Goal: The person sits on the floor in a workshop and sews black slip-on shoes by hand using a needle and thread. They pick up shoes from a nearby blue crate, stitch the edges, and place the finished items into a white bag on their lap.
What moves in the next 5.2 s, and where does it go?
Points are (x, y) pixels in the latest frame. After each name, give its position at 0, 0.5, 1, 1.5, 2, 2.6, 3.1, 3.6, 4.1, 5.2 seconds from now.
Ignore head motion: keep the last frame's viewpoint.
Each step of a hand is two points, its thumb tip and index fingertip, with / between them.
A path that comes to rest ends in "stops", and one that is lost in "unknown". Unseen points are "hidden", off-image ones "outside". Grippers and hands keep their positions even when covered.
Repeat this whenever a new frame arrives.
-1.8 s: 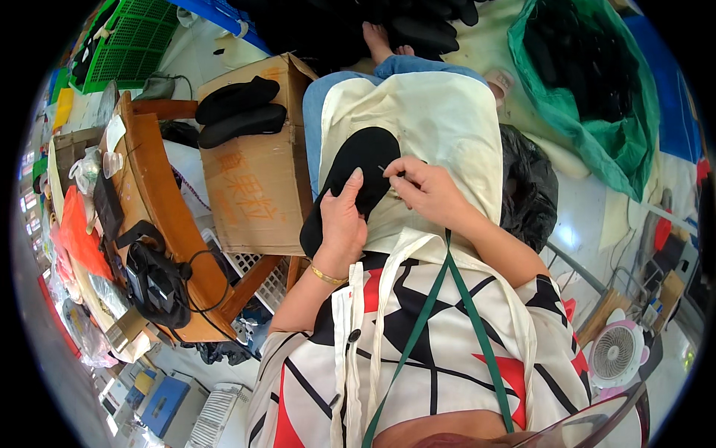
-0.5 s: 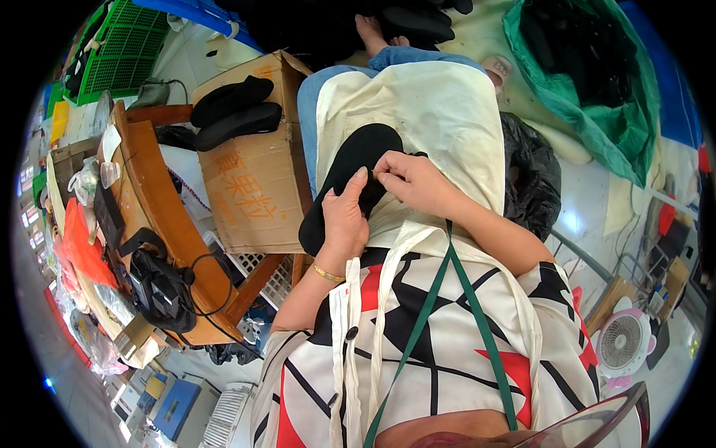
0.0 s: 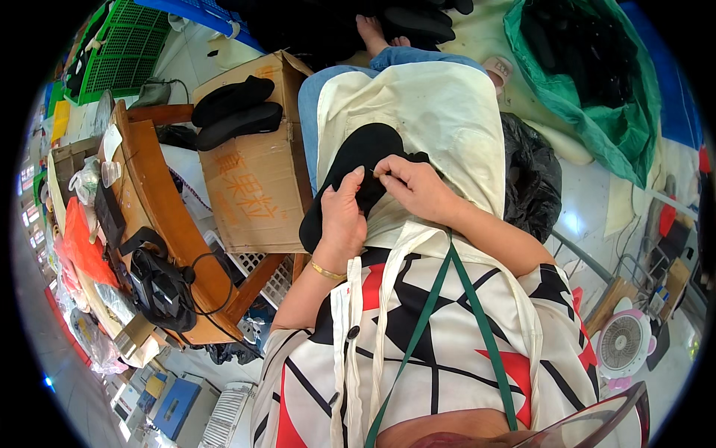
black slip-on shoe: (351, 180) (345, 186) (348, 169) (325, 140) (326, 139) (330, 136) (328, 138) (330, 136) (329, 138) (402, 133)
sewing needle with black thread: (374, 172) (375, 159) (362, 138) (349, 116) (353, 115) (360, 113) (357, 126) (381, 41) (494, 6) (533, 88)
left hand: (358, 170)/(356, 173) (370, 165)/(379, 173) (370, 148)/(370, 149) (358, 128)/(354, 130) (361, 124)/(360, 125) (372, 127)/(366, 131) (373, 129)/(371, 132) (375, 130)/(369, 132) (375, 132)/(368, 137) (415, 173)/(400, 159)
right hand: (386, 180)/(382, 173) (386, 166)/(387, 159) (441, 94)/(440, 74) (449, 79)/(451, 62) (447, 79)/(448, 63) (369, 110)/(372, 105) (362, 118)/(366, 115) (397, 33)/(405, 42) (500, 2)/(492, 4) (535, 87)/(536, 96)

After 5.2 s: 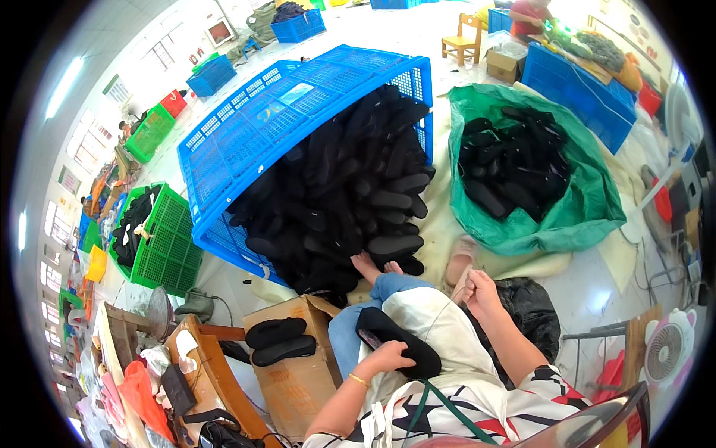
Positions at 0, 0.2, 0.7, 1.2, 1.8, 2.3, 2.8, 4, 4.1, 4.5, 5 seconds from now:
black slip-on shoe: (398, 342) (395, 342) (397, 343) (399, 343) (394, 341) (394, 340) (397, 340) (392, 342) (392, 348) (393, 350) (387, 351)
sewing needle with black thread: (470, 270) (474, 265) (482, 280) (494, 286) (405, 356) (405, 357) (410, 359) (407, 339) (406, 347) (400, 355) (393, 355)
left hand: (413, 364)/(403, 358) (406, 366)/(398, 356) (402, 364)/(393, 354) (397, 355)/(402, 355) (394, 356)/(399, 356) (395, 357)/(399, 356) (404, 360)/(404, 358) (402, 355)/(403, 351) (402, 360)/(403, 356) (406, 362)/(405, 358) (409, 368)/(406, 364)
right hand: (471, 269)/(475, 273) (476, 267)/(479, 272) (484, 278)/(486, 283) (496, 286)/(494, 287) (416, 359)/(411, 356) (414, 359)/(411, 356) (415, 359)/(415, 361) (412, 343)/(411, 342) (410, 347)/(407, 343) (404, 353)/(407, 350) (397, 355)/(397, 356)

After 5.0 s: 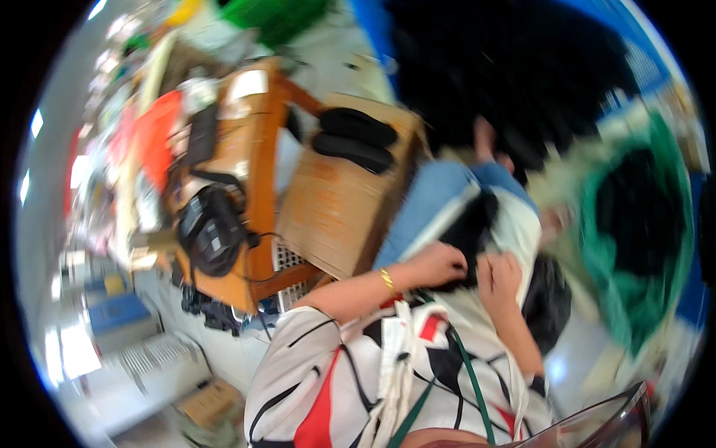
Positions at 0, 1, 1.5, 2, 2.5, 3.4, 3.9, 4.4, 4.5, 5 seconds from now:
sewing needle with black thread: (479, 255) (576, 268) (457, 269) (456, 268) (452, 267) (450, 245) (505, 227) (466, 250) (458, 261) (453, 271)
left hand: (465, 274)/(464, 267) (434, 273)/(451, 268) (431, 276)/(448, 272) (432, 276)/(448, 271) (433, 277)/(447, 272) (436, 273)/(450, 269) (441, 272)/(451, 266) (444, 269)/(449, 260) (440, 268)/(446, 260) (433, 269)/(444, 264)
right hand: (481, 259)/(481, 261) (579, 274)/(575, 267) (467, 279)/(464, 273) (466, 278)/(464, 272) (458, 270)/(460, 266) (453, 244)/(457, 249) (516, 223)/(508, 232) (470, 258)/(467, 260) (463, 270)/(462, 268) (462, 280)/(459, 276)

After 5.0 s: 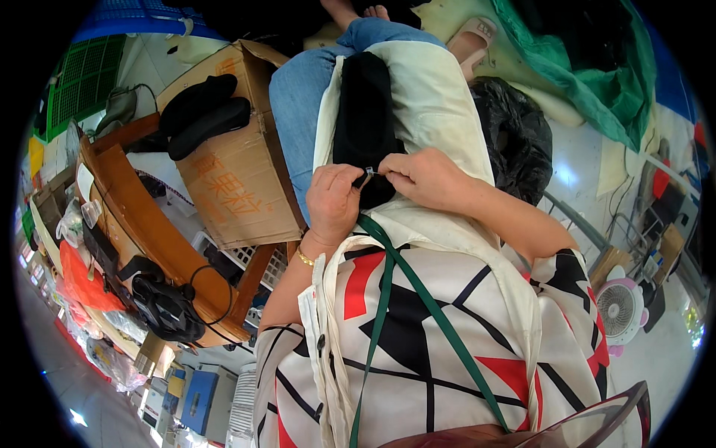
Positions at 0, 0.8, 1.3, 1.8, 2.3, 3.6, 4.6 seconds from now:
black slip-on shoe: (365, 128) (365, 126) (364, 136) (361, 134) (366, 117) (370, 145) (354, 121)
sewing needle with black thread: (376, 172) (373, 167) (381, 160) (371, 157) (347, 151) (336, 39) (513, 18)
left hand: (353, 184)/(359, 173) (357, 181)/(357, 170) (370, 178)/(368, 167) (374, 180)/(374, 170) (363, 184)/(367, 174) (358, 178)/(364, 168) (351, 162)/(327, 158)
right hand: (392, 176)/(387, 172) (381, 177)/(385, 170) (390, 159)/(393, 156) (377, 152)/(382, 152) (358, 160)/(363, 155) (360, 39)/(342, 69) (533, 16)/(523, 21)

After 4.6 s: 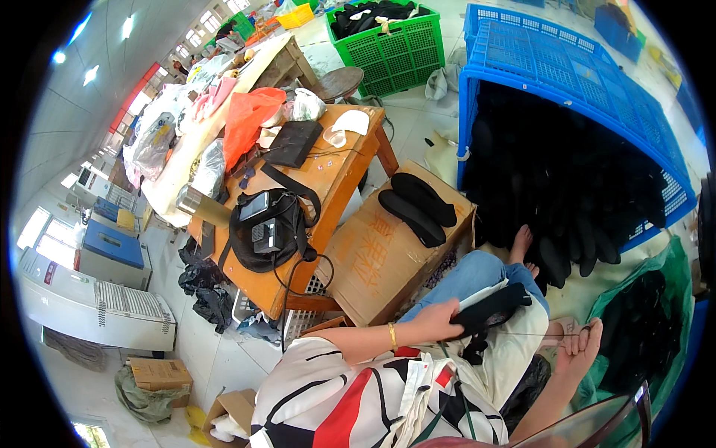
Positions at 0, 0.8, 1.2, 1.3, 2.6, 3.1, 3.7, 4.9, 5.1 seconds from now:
sewing needle with black thread: (591, 321) (571, 351) (498, 306) (498, 303) (530, 310) (530, 309) (520, 331) (481, 303) (481, 301)
left hand: (462, 328)/(452, 313) (488, 262)/(485, 255) (477, 300)/(460, 295) (475, 298)/(463, 297) (485, 299)/(483, 289) (496, 295)/(482, 288) (474, 290)/(465, 287) (473, 291)/(472, 293) (473, 291)/(472, 293)
right hand: (599, 325)/(593, 325) (569, 357)/(571, 353) (490, 318)/(500, 313) (488, 317)/(499, 313) (533, 307)/(525, 325) (535, 309)/(523, 321) (516, 340)/(519, 332) (486, 312)/(485, 310) (486, 309)/(485, 307)

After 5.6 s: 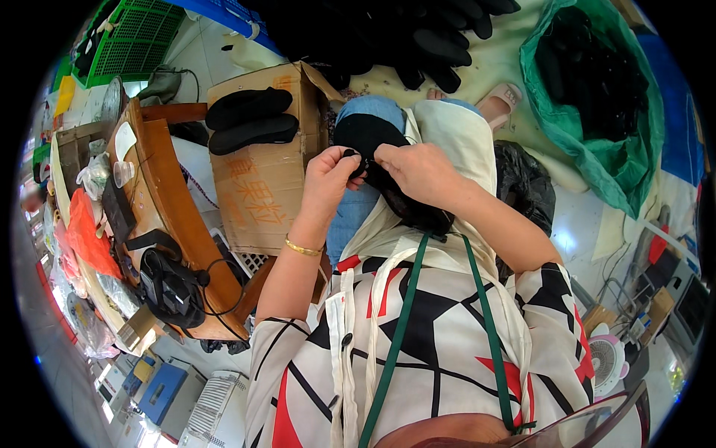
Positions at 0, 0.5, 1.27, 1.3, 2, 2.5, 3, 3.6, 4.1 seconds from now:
black slip-on shoe: (392, 174) (391, 175) (397, 175) (397, 173) (402, 175) (401, 171) (404, 170) (397, 177) (363, 163)
sewing needle with black thread: (371, 159) (371, 160) (363, 152) (362, 150) (357, 139) (529, 57) (392, 110) (371, 109) (390, 110)
left hand: (356, 156)/(361, 159) (356, 155)/(360, 159) (371, 148)/(373, 157) (370, 148)/(373, 156) (365, 140)/(374, 151) (369, 142)/(368, 159) (369, 143)/(358, 142) (386, 164)/(361, 141) (362, 127)/(368, 117)
right hand: (387, 163)/(385, 160) (383, 164)/(381, 160) (371, 150)/(374, 144) (371, 150)/(375, 144) (362, 137)/(364, 133) (533, 59)/(528, 67) (412, 130)/(395, 114) (376, 112)/(376, 117) (395, 113)/(389, 134)

